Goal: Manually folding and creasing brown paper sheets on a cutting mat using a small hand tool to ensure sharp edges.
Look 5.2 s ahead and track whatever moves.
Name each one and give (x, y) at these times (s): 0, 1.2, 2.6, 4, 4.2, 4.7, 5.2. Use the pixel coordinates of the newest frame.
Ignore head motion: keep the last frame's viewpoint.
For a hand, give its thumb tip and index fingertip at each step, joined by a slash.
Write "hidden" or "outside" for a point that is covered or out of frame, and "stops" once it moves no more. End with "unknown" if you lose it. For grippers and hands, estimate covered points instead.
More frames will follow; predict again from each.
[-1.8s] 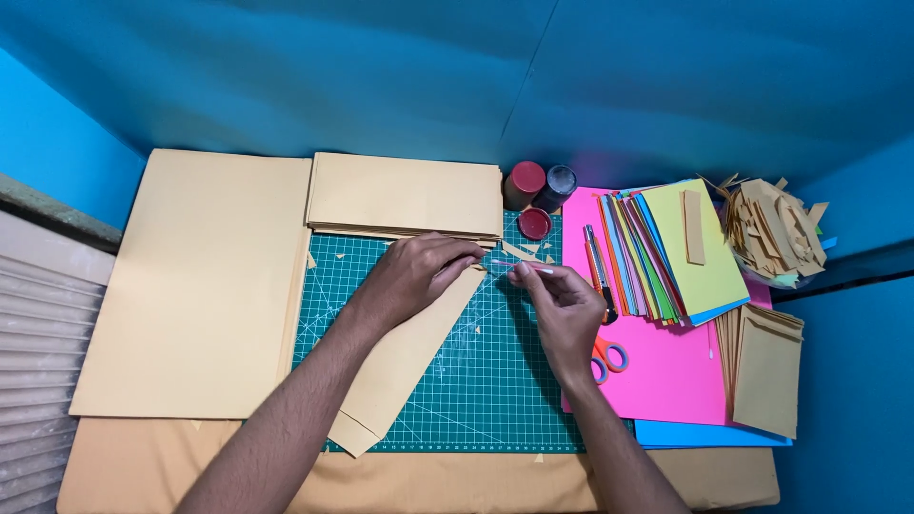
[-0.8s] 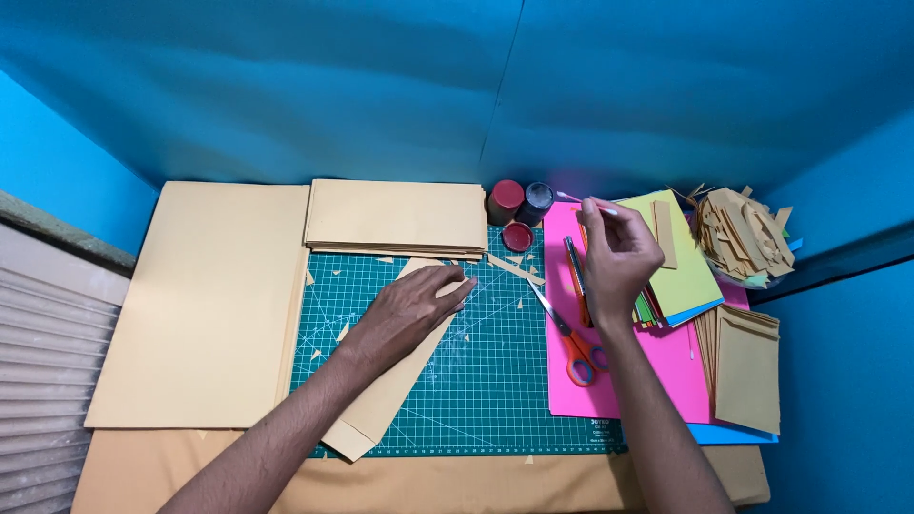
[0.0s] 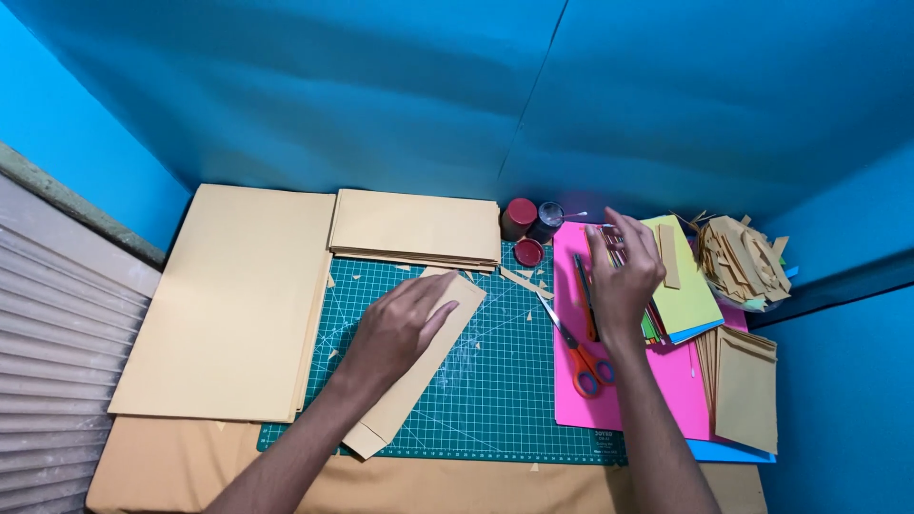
brown paper envelope: (416, 368) (426, 335) (457, 350) (457, 378) (456, 384) (458, 385) (457, 396)
left hand: (458, 310)/(454, 285) (430, 332)/(424, 314) (434, 292)/(430, 280) (442, 299)/(447, 274) (442, 286)/(448, 278) (442, 298)/(444, 282) (445, 306)/(449, 301)
right hand: (591, 230)/(607, 211) (498, 276)/(489, 267) (470, 309)/(466, 295) (483, 295)/(480, 279) (486, 301)/(477, 288) (488, 292)/(474, 285) (473, 304)/(468, 303)

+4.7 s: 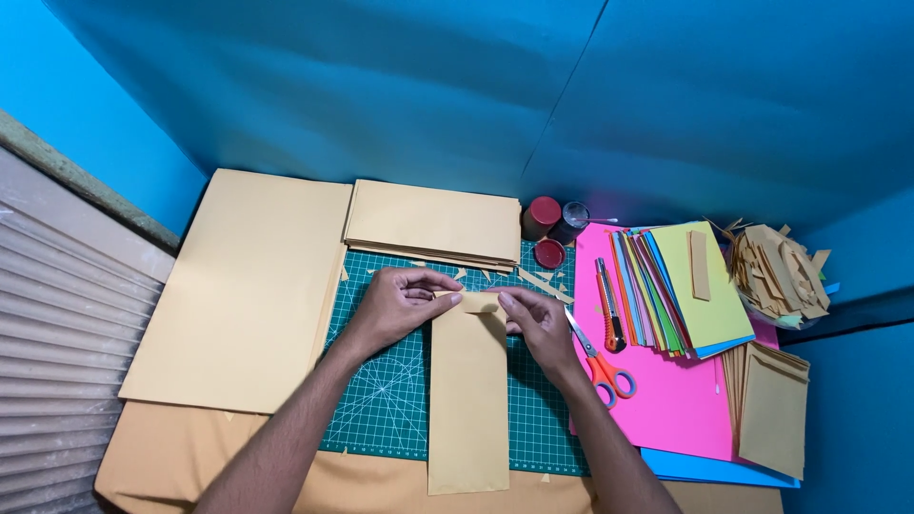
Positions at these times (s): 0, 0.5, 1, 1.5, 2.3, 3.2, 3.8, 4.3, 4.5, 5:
brown paper envelope: (468, 391) (468, 403) (465, 406) (464, 409) (479, 388) (484, 391) (471, 399) (475, 401) (471, 405) (490, 389)
left hand: (457, 301)/(459, 284) (459, 309)/(463, 304) (462, 308)/(467, 305) (463, 308)/(468, 308) (446, 296)/(451, 292) (451, 295)/(455, 294) (464, 305)/(468, 302) (465, 309)/(467, 302) (467, 310)/(470, 306) (450, 297)/(455, 293)
right hand: (504, 296)/(489, 287) (488, 308)/(482, 305) (484, 310)/(477, 308) (482, 308)/(476, 309) (511, 294)/(501, 291) (510, 293)/(500, 297) (494, 301)/(486, 304) (496, 300)/(487, 305) (488, 305)/(481, 308) (517, 291)/(505, 296)

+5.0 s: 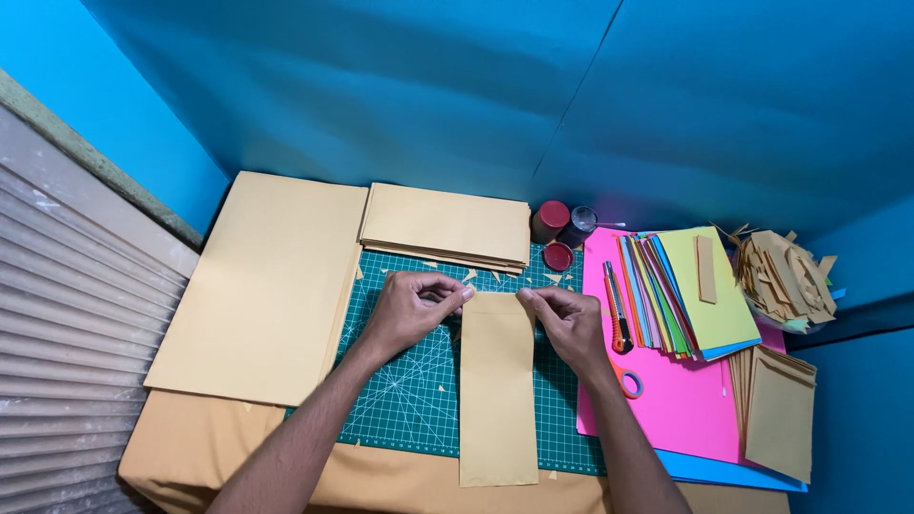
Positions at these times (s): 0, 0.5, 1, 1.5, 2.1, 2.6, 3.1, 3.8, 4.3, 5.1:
brown paper envelope: (498, 387) (489, 326) (443, 229) (450, 221) stops
left hand: (462, 295)/(466, 291) (477, 328)/(475, 297) (427, 253)/(455, 240) (462, 265)/(461, 236) (471, 238)/(460, 203) (441, 235)/(417, 202) (439, 234)/(414, 202) (338, 309)/(286, 275) (313, 304)/(316, 299) (303, 312)/(300, 316)
right hand: (526, 291)/(514, 295) (582, 268)/(565, 265) (628, 281)/(580, 260) (608, 280)/(563, 263) (525, 283)/(522, 262) (476, 242)/(478, 215) (477, 244)/(479, 217) (443, 293)/(444, 272) (419, 312)/(412, 298) (337, 317)/(344, 288)

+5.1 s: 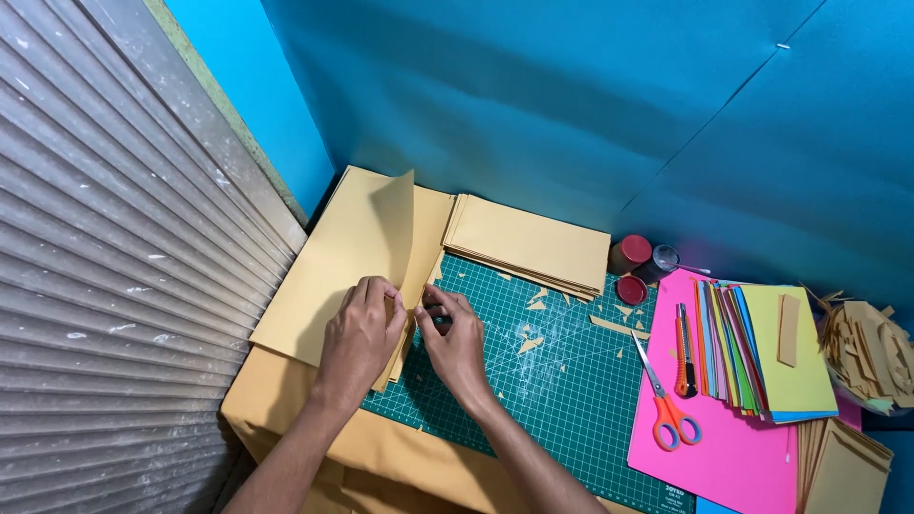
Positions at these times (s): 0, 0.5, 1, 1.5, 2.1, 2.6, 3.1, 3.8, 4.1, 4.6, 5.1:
left hand: (395, 301)/(392, 304) (406, 306)/(393, 290) (406, 302)/(408, 293) (416, 309)/(400, 285) (405, 309)/(399, 285) (386, 302)/(397, 283) (362, 290)/(354, 281) (408, 326)/(394, 298) (405, 320)/(390, 292) (395, 316)/(388, 282) (365, 326)/(390, 308)
right hand: (421, 310)/(428, 285) (427, 306)/(414, 278) (414, 293)/(420, 273) (418, 295)/(420, 277) (418, 296)/(421, 275) (414, 295)/(433, 273) (418, 297)/(424, 282) (416, 290)/(418, 287) (414, 289)/(428, 283) stops

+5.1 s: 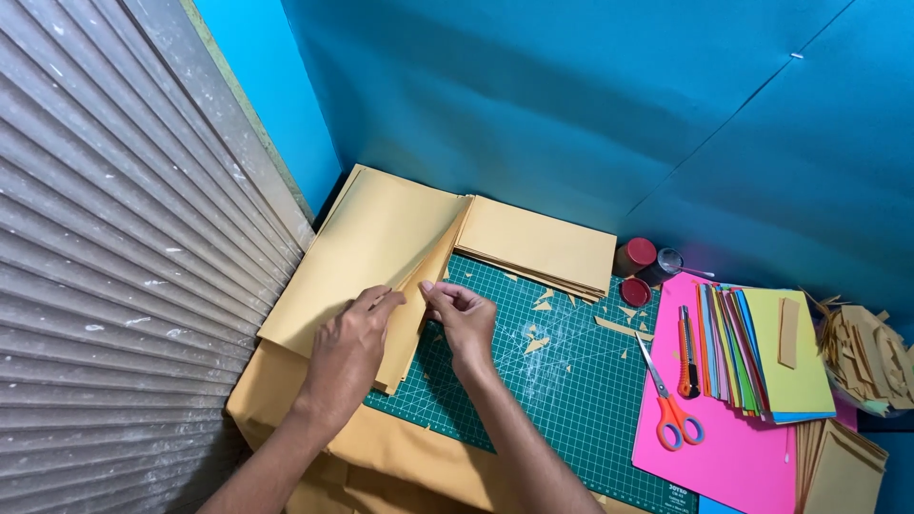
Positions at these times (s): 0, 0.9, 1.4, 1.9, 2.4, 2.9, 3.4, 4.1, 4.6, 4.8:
bunch of brown paper sheets: (374, 271) (377, 271) (375, 273) (385, 276) (405, 274) (400, 277) (401, 275) (406, 278) (428, 283) (441, 289)
left hand: (376, 324)/(402, 307) (422, 325)/(402, 298) (408, 316)/(402, 298) (355, 273)/(347, 282) (388, 294)/(376, 291) (439, 315)/(425, 310) (454, 326)/(433, 298) (440, 341)/(429, 332) (417, 319)/(407, 321) (416, 315)/(405, 315)
right hand: (421, 283)/(430, 285) (426, 281)/(437, 288) (425, 281)/(436, 289) (431, 283)/(436, 290) (461, 283)/(459, 294) (490, 277)/(450, 289) (460, 291)/(453, 295) (464, 279)/(466, 290) (486, 296)/(486, 302) (501, 301)/(500, 305)

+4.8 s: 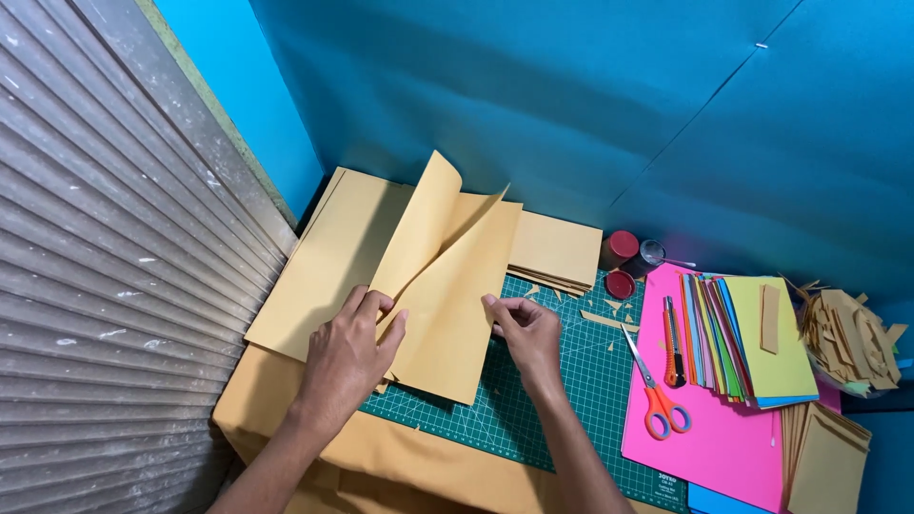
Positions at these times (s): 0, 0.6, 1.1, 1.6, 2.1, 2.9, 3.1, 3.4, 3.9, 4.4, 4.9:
bunch of brown paper sheets: (426, 290) (447, 289) (477, 300) (544, 324) (550, 298) (576, 282) (574, 279) (576, 268) (529, 311) stops
left hand: (400, 318)/(389, 318) (448, 347)/(445, 296) (503, 388)/(493, 348) (496, 304)/(480, 271) (504, 293)/(482, 267) (504, 293)/(502, 276) (502, 291)/(504, 272) (498, 285)/(499, 268) (484, 298)/(470, 281) (543, 431)/(554, 399) (532, 408)/(544, 394)
right hand: (486, 300)/(486, 304) (508, 310)/(497, 308) (514, 322)/(528, 305) (590, 361)/(619, 331) (599, 316)/(603, 297) (622, 324)/(631, 303) (621, 323)/(630, 301) (616, 314)/(617, 299) (584, 322)/(581, 305) (579, 331)/(577, 310) (599, 328)/(580, 311)

